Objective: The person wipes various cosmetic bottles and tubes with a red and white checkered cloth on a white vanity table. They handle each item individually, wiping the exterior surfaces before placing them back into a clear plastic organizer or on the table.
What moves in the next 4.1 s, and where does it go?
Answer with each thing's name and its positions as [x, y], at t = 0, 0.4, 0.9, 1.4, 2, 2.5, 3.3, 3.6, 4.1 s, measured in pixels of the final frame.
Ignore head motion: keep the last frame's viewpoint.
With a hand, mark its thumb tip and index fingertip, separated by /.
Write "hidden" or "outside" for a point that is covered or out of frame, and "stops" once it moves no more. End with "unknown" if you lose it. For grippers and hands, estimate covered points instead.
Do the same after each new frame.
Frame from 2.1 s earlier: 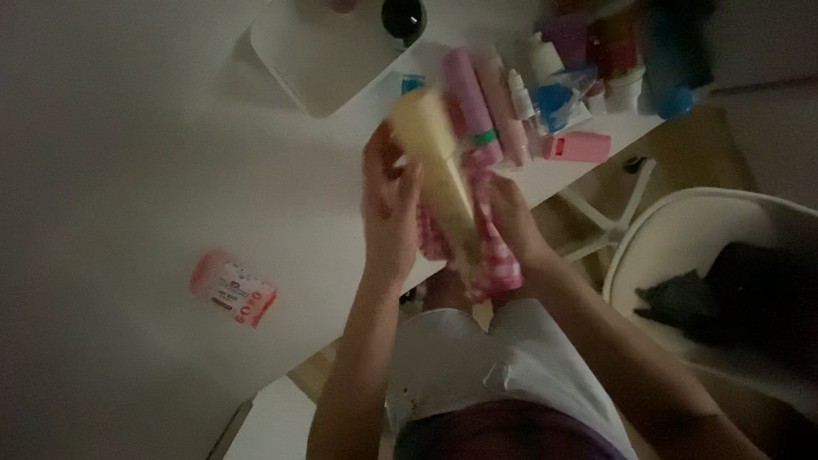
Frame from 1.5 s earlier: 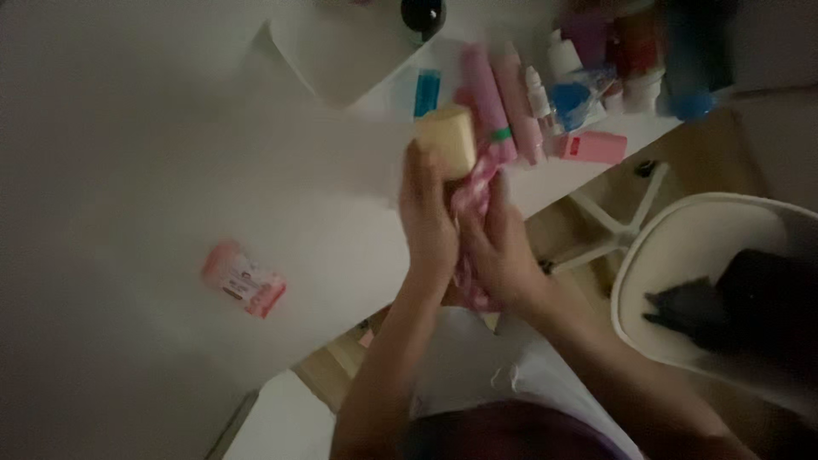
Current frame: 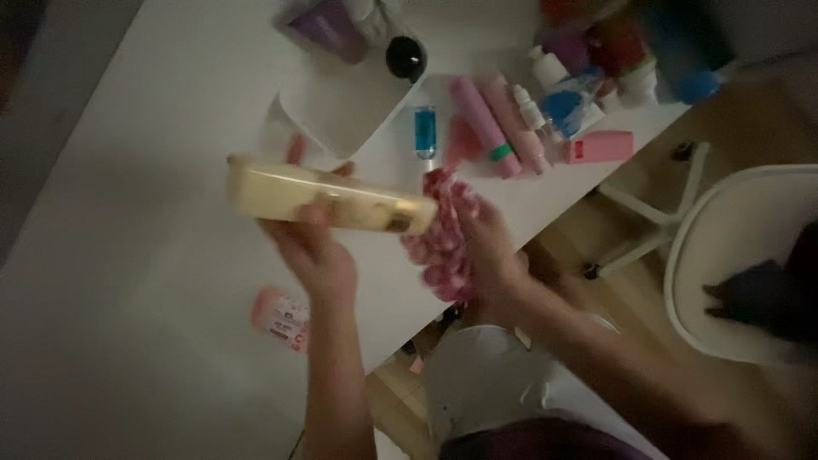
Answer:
pale yellow bottle: [330, 198] [237, 139] [348, 50] [363, 31] [341, 22] [341, 26] [350, 14] [364, 29] [350, 30]
red and white checkered cloth: [445, 236] [331, 238] [334, 246] stops
purple squeeze tube: [327, 29] [327, 29] [327, 29] [352, 36] [308, 82] [316, 87] [281, 84] stops
left hand: [309, 208]/[246, 168] [275, 159]/[227, 133] [357, 85]/[333, 40] [323, 36]/[317, 22] [265, 92]/[259, 72] [271, 97]/[259, 71] [329, 6]/outside outside [336, 8]/outside
right hand: [460, 201]/[439, 208] [362, 199]/[362, 190] [369, 102]/[345, 1] [381, 53]/outside [367, 40]/outside [357, 33]/outside [372, 2]/outside outside outside

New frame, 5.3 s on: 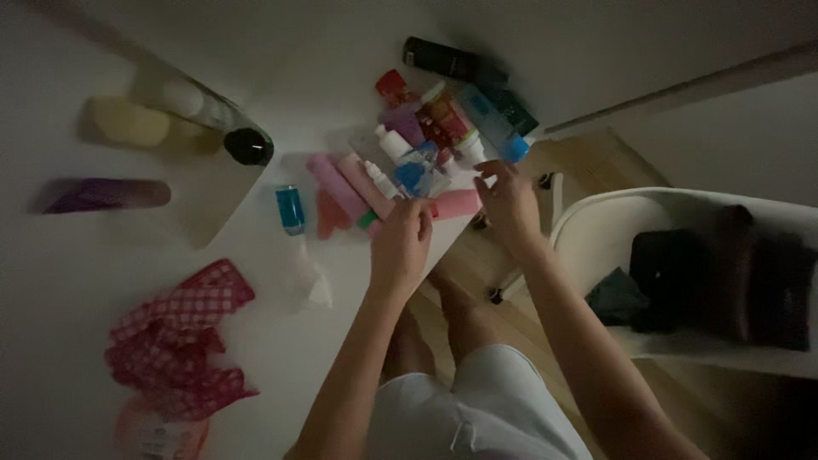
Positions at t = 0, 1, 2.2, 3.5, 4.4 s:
red and white checkered cloth: [176, 342] [176, 342] [176, 342] [248, 363] [254, 316]
black spray bottle: [452, 63] [452, 63] [528, 31] [316, 321] [348, 342]
blue and white plastic packet: [419, 171] [439, 167] [439, 152] stops
left hand: [427, 217]/[426, 211] [443, 192]/[419, 159] [354, 265]/[338, 247] [225, 385]/[236, 378] [279, 342]/[283, 314]
right hand: [478, 181]/[480, 169] [471, 174]/[470, 171] [572, 29]/[593, 4] [295, 302]/[288, 300] [336, 311]/[328, 308]

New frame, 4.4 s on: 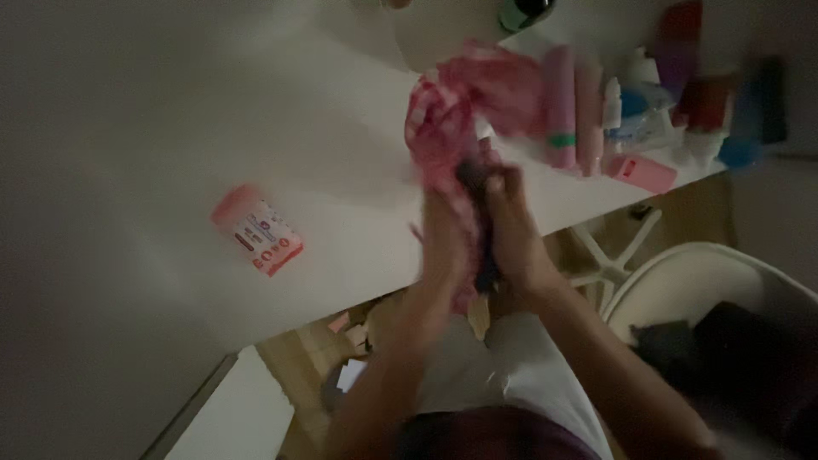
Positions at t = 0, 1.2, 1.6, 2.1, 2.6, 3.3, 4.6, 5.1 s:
red and white checkered cloth: [450, 134] [409, 163] [330, 119] [327, 136] [328, 137] [327, 141] [330, 150] [327, 151]
black spray bottle: [479, 224] [494, 131] outside outside outside outside outside outside
small bottle with round black cap: [524, 11] [524, 11] [524, 11] [524, 11] [524, 11] [524, 11] outside [483, 2]
left hand: [455, 175]/[456, 154] [389, 154]/[409, 162] [322, 123]/[332, 129] [325, 147]/[331, 155] [331, 149]/[330, 155] [334, 149]/[330, 153] [337, 159]/[333, 165] [332, 162]/[331, 167]
right hand: [499, 188]/[481, 181] [544, 129]/[548, 81] outside outside outside outside outside outside

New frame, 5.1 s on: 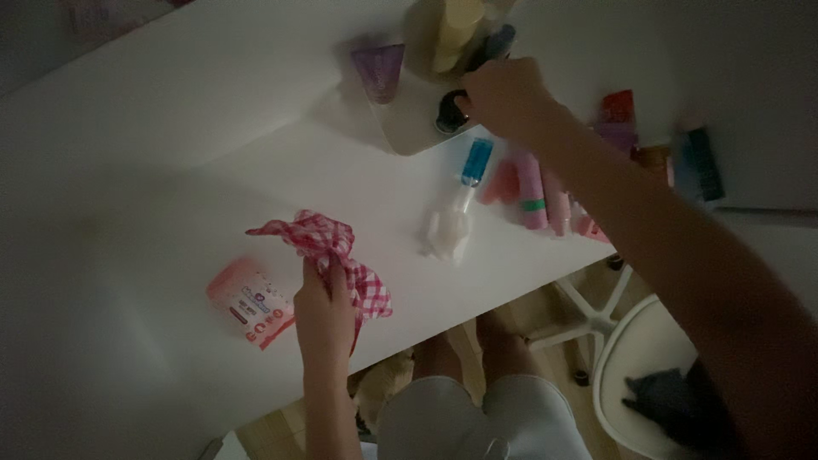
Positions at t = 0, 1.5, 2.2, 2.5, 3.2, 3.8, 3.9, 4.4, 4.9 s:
red and white checkered cloth: [332, 258] [341, 255] [358, 250] [358, 250] [413, 259] [412, 266] [417, 268] [459, 245] [479, 272]
black spray bottle: [492, 49] [483, 64] stops
pink spray can with green band: [532, 192] [532, 192] [532, 192] [532, 192] [532, 192] [532, 192] [533, 179] [590, 236] [615, 273]
left hand: [336, 263]/[333, 265] [349, 260]/[347, 265] [366, 257]/[363, 264] [365, 258]/[363, 266] [384, 252]/[408, 277] [383, 264]/[412, 263] [384, 267]/[412, 261] [483, 298]/[489, 291] [535, 332]/[536, 320]
right hand: [460, 103]/[490, 100] [496, 57]/[511, 48] [498, 57]/[507, 45] [504, 58]/[510, 43] [546, 231]/[565, 220] [502, 232]/[531, 211] [497, 228]/[528, 208] [580, 222]/[583, 206] [593, 235]/[538, 225]

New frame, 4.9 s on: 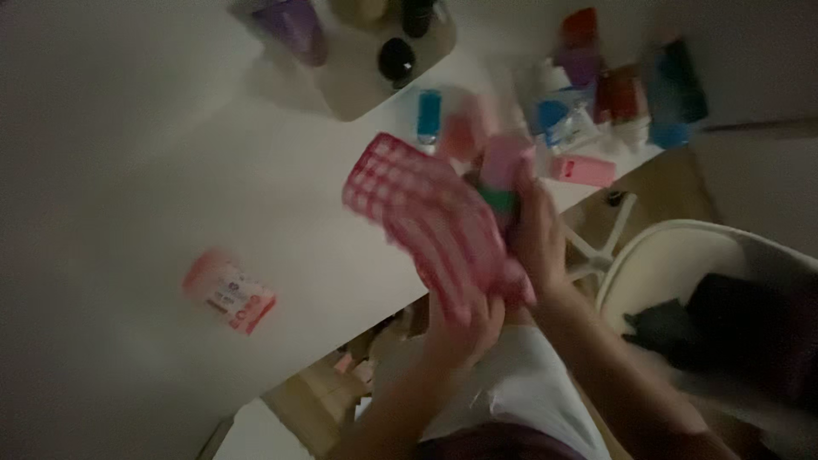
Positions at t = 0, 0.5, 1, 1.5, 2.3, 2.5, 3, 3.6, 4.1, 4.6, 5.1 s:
red and white checkered cloth: [437, 224] [430, 218] [457, 196] [443, 209] [314, 233] [306, 227] [324, 218] [322, 225] [314, 224] [371, 175] [458, 195]
pink spray can with green band: [501, 189] [491, 184] [465, 222] [507, 156] outside [438, 1] [432, 10] [432, 9] stops
slim pale pink bottle: [483, 118] [483, 118] [483, 118] [483, 118] [483, 118] [483, 118] [483, 118] [483, 118] [469, 134] [480, 171] [497, 162]
left hand: [500, 277]/[499, 265] [467, 269]/[461, 252] [449, 193]/[462, 193] [461, 243]/[469, 235] [311, 238]/[328, 250] [311, 238]/[325, 253] [331, 223]/[339, 250] [330, 236]/[341, 257] [329, 233]/[346, 248] [419, 224]/[417, 217] [501, 244]/[502, 235]
right hand: [535, 164]/[491, 165] [511, 191]/[510, 161] [486, 221]/[477, 208] [542, 148]/[542, 131] [445, 10]/outside [446, 17]/outside [434, 36]/outside [437, 36]/outside [471, 184]/[494, 150] [525, 136]/[522, 129] [510, 147]/[473, 150]

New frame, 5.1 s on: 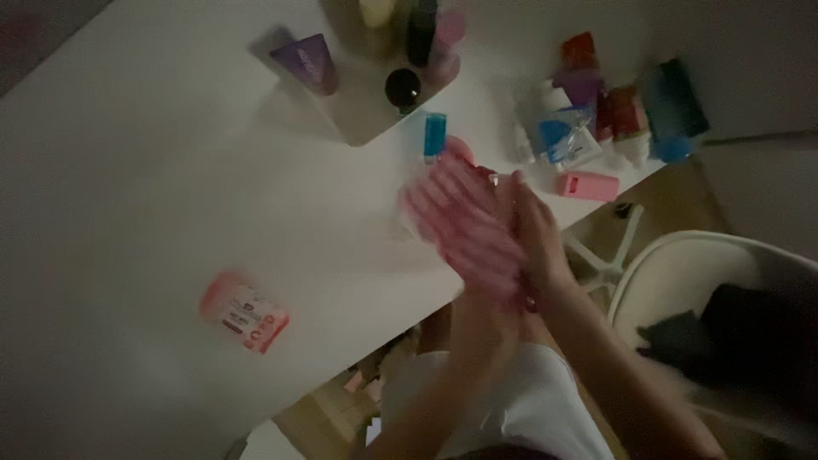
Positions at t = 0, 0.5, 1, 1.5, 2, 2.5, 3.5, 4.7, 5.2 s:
pale yellow bottle: [377, 24] [377, 24] [377, 24] [377, 24] [377, 24] [377, 24] [351, 34] outside [353, 5]
red and white checkered cloth: [467, 230] [466, 261] [461, 290] [471, 308] [419, 244] [349, 225] stops
slim pale pink bottle: [504, 204] [512, 227] [486, 264] [476, 224] [462, 173] outside outside outside outside
left hand: [509, 275]/[510, 265] [508, 285]/[512, 282] [464, 264]/[482, 271] [455, 255]/[474, 270] [446, 287]/[437, 276] [360, 166]/[345, 134] [345, 38]/[338, 22] [341, 30]/outside [342, 22]/outside
right hand: [515, 184]/[479, 185] [528, 187]/[489, 193] [505, 204]/[485, 198] [479, 230]/[466, 205] [473, 211]/[468, 191] [452, 69]/outside [392, 16]/outside [382, 22]/outside [390, 15]/outside

